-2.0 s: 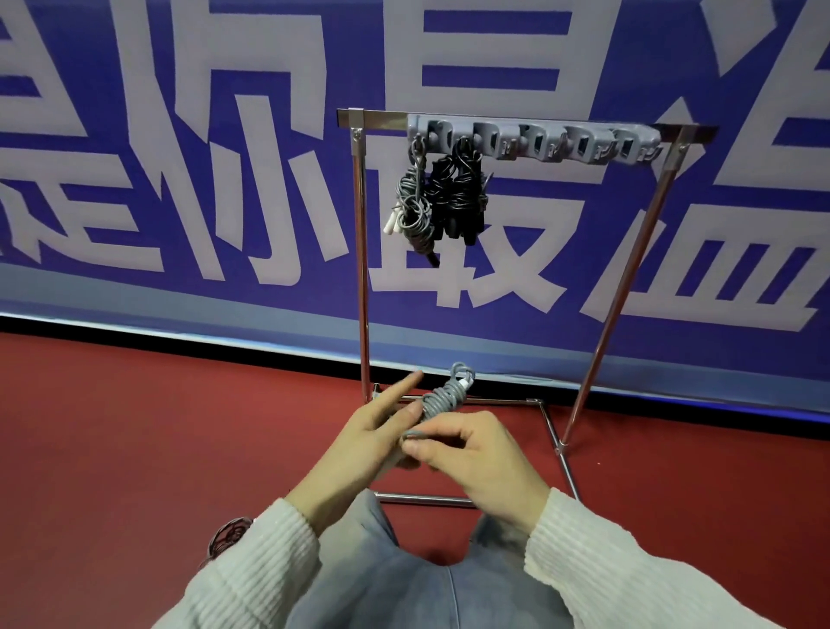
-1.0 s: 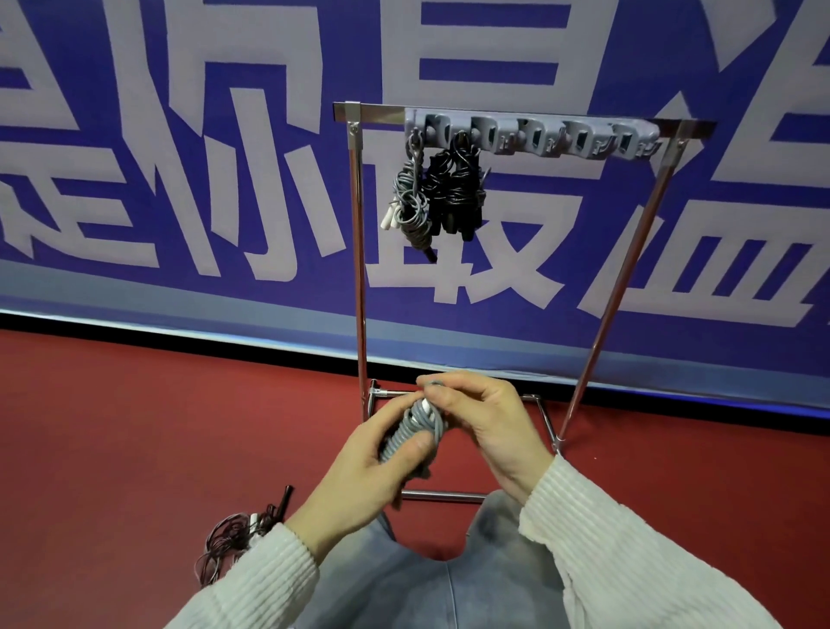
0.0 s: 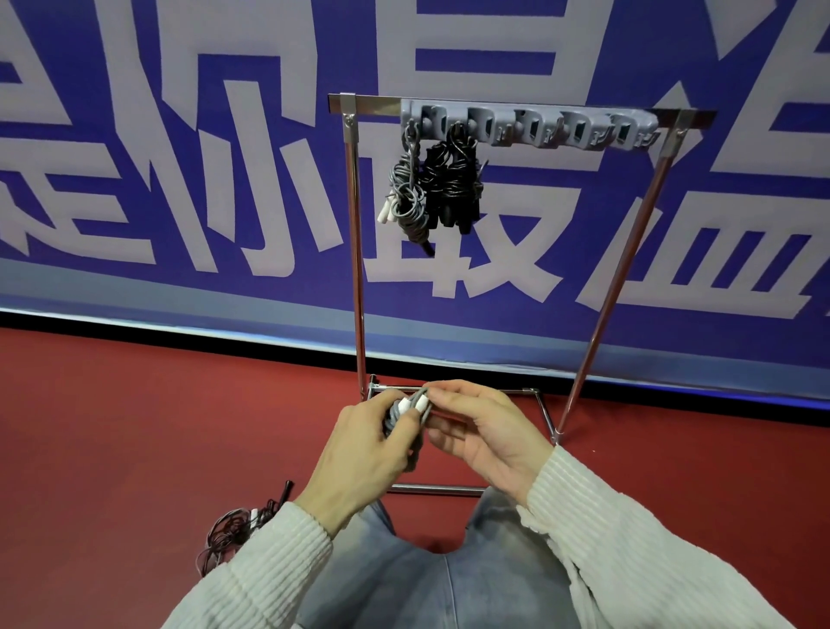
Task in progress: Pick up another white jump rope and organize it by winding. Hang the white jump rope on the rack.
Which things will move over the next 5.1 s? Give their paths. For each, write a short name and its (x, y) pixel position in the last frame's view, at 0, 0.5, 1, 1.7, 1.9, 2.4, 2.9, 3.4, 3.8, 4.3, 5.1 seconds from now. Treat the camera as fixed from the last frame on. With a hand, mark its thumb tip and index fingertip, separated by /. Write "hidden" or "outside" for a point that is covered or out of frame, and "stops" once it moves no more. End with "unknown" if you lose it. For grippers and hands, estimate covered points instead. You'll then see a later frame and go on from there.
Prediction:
white jump rope with gray cord: (406, 419) (438, 394) (422, 376) (410, 413) (405, 423) (438, 354) (460, 182) (493, 175) (474, 183) (513, 169) (513, 166)
left hand: (420, 398)/(412, 430) (452, 369)/(437, 401) (434, 371)/(420, 392) (419, 404)/(418, 421) (431, 400)/(414, 427) (445, 304)/(441, 321) (469, 162)/(467, 159) (489, 138)/(504, 145) (462, 159)/(469, 159) (498, 122)/(519, 113) (491, 121)/(505, 117)
right hand: (427, 395)/(416, 391) (433, 383)/(402, 389) (442, 368)/(444, 372) (421, 394)/(410, 402) (412, 406)/(392, 414) (452, 321)/(429, 321) (478, 178)/(461, 175) (498, 142)/(494, 146) (476, 168)/(474, 167) (520, 131)/(515, 130) (514, 132)/(509, 130)

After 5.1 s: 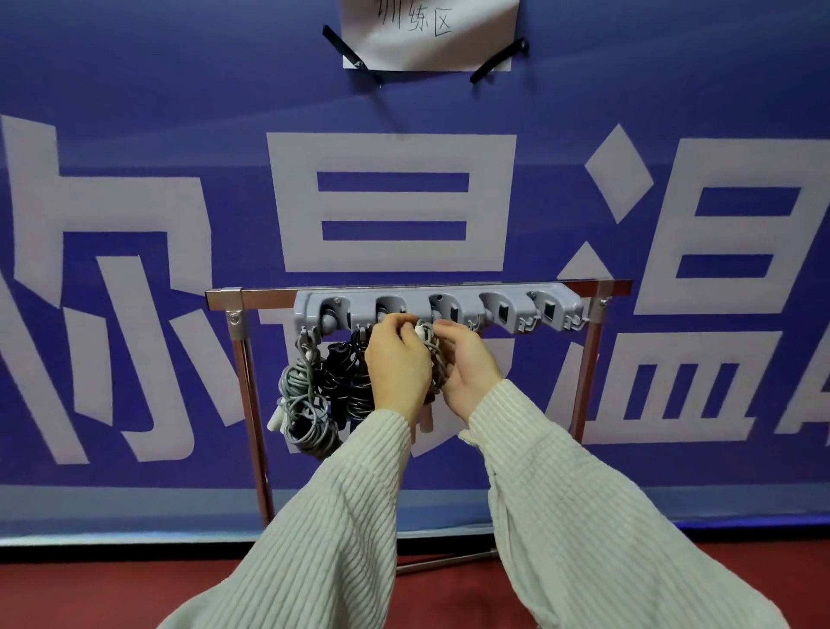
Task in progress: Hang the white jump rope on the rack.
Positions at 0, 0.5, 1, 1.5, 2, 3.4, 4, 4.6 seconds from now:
white jump rope with gray cord: (434, 370) (432, 375) (433, 396) (434, 382) (436, 359) (404, 382) (395, 411) (418, 421)
left hand: (401, 324)/(417, 317) (410, 347)/(416, 336) (424, 368)/(420, 341) (411, 329)/(410, 313) (437, 326)/(437, 307) (392, 356)/(410, 339) (389, 352)/(390, 367) (400, 367)/(414, 361)
right hand: (430, 330)/(425, 324) (430, 338)/(425, 331) (433, 355)/(427, 353) (436, 344)/(429, 339) (439, 333)/(435, 327) (416, 354)/(410, 349) (403, 375)/(389, 364) (428, 365)/(417, 370)

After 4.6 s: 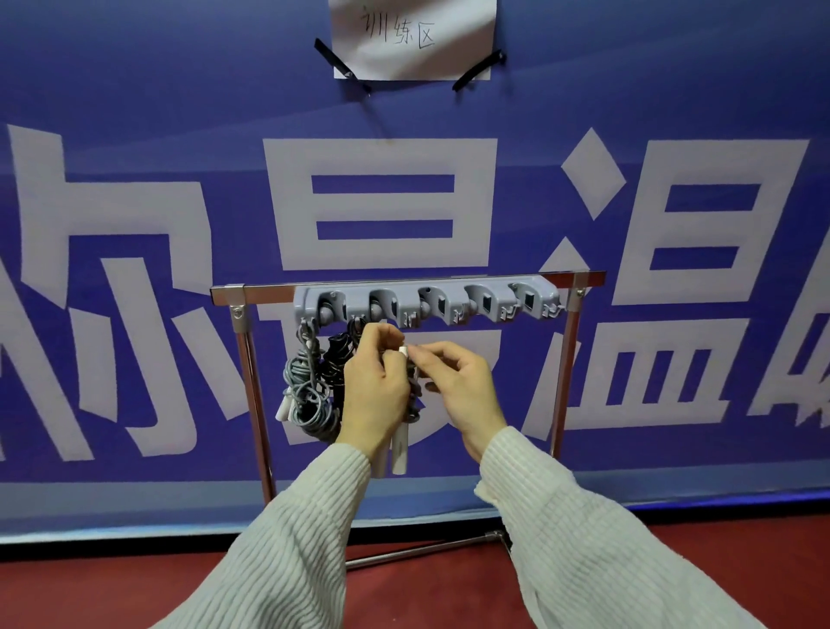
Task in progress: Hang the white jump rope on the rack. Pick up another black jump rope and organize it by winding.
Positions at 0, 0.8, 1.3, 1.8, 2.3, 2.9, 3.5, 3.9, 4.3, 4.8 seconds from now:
white jump rope with gray cord: (409, 399) (414, 374) (420, 369) (427, 363) (412, 348) (411, 359) stops
left hand: (391, 349)/(403, 343) (412, 321)/(411, 325) (407, 316)/(413, 312) (405, 320)/(416, 312) (420, 351)/(397, 320) (373, 393)/(391, 390) (159, 587)/(176, 595) outside outside outside
right hand: (416, 346)/(407, 352) (419, 321)/(406, 330) (418, 318)/(413, 317) (415, 323)/(407, 325) (444, 346)/(437, 342) (401, 387)/(391, 391) (202, 575)/(195, 585) outside outside outside

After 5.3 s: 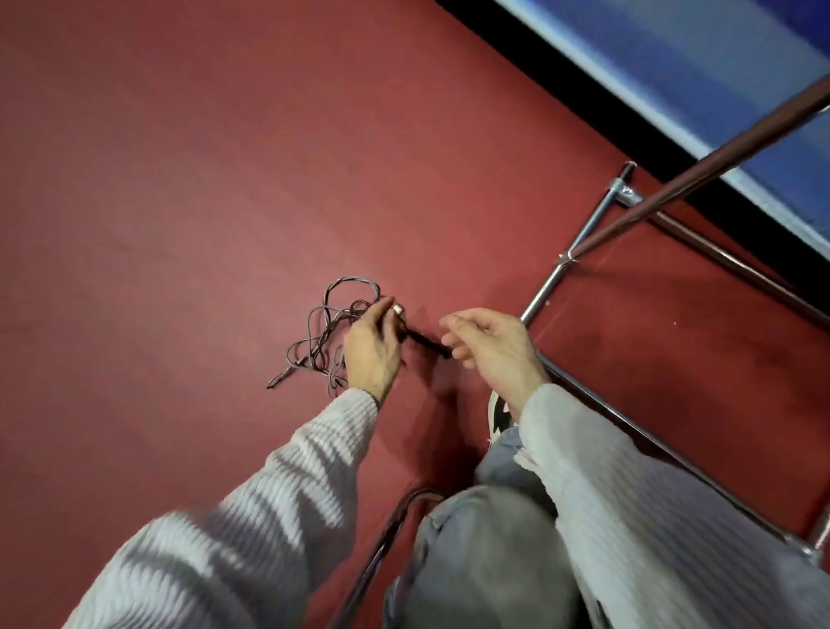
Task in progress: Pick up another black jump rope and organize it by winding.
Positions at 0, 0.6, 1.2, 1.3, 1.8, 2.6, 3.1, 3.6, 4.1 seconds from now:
black jump rope: (396, 327) (305, 462) hidden hidden hidden hidden hidden hidden hidden
right hand: (452, 320)/(441, 323) (301, 391)/(304, 398) unknown

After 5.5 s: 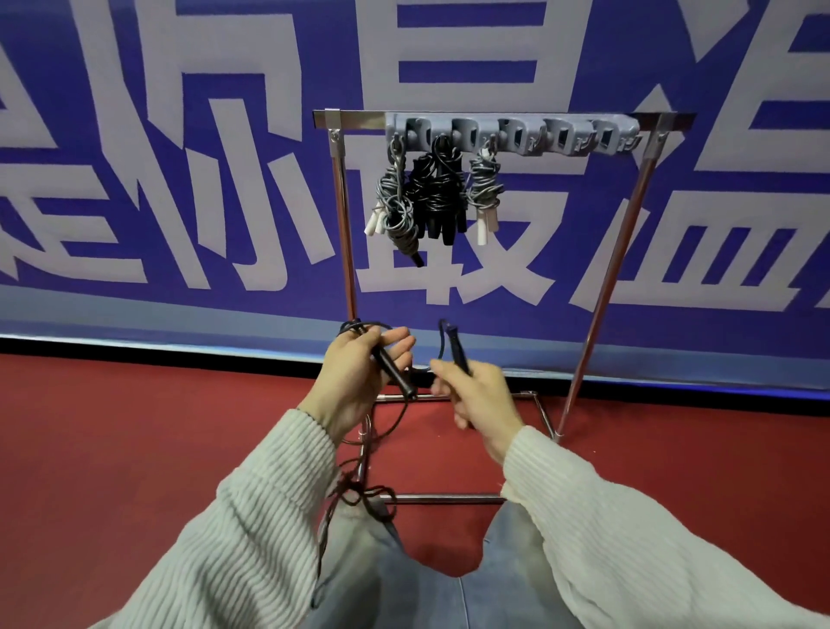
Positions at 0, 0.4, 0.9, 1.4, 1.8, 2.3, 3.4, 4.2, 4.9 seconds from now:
black jump rope: (396, 386) (416, 367) (437, 374) (445, 341) (448, 361) (447, 382) (395, 333) (427, 376) (430, 370)
left hand: (379, 330)/(398, 335) (396, 340)/(402, 354) (453, 387)/(481, 443) (251, 469)/(244, 469) (318, 417)/(323, 434) (353, 395)/(335, 382) (331, 280)/(363, 295) (403, 396)/(398, 384) (430, 386)/(449, 367)
right hand: (431, 361)/(440, 382) (430, 368)/(424, 375) (471, 264)/(460, 280) (562, 285)/(563, 291) (479, 331)/(473, 348) (458, 339)/(465, 340) (412, 375)/(412, 390) (427, 348)/(453, 357) (432, 391)/(420, 319)

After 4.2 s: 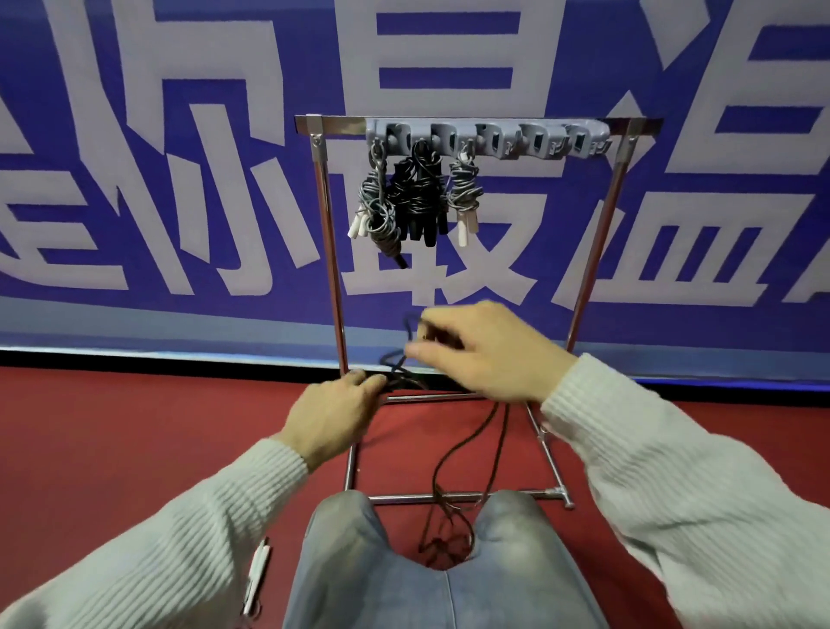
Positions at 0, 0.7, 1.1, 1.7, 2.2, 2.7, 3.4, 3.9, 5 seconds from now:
black jump rope: (409, 374) (412, 367) (412, 345) (428, 348) (405, 324) (468, 415) (462, 420) (389, 369) (331, 341)
left hand: (386, 394)/(382, 383) (412, 383)/(429, 364) (407, 359)/(398, 351) (425, 358)/(416, 358) (361, 308)/(400, 333) (442, 429)/(441, 418) (431, 423)/(432, 419) (373, 367)/(358, 374) (301, 320)/(313, 339)
right hand: (405, 345)/(431, 353) (413, 388)/(401, 319) (402, 333)/(407, 354) (419, 333)/(429, 353) (452, 348)/(439, 342) (419, 346)/(422, 355) (396, 370)/(426, 390) (412, 416)/(419, 417) (405, 401)/(393, 427)

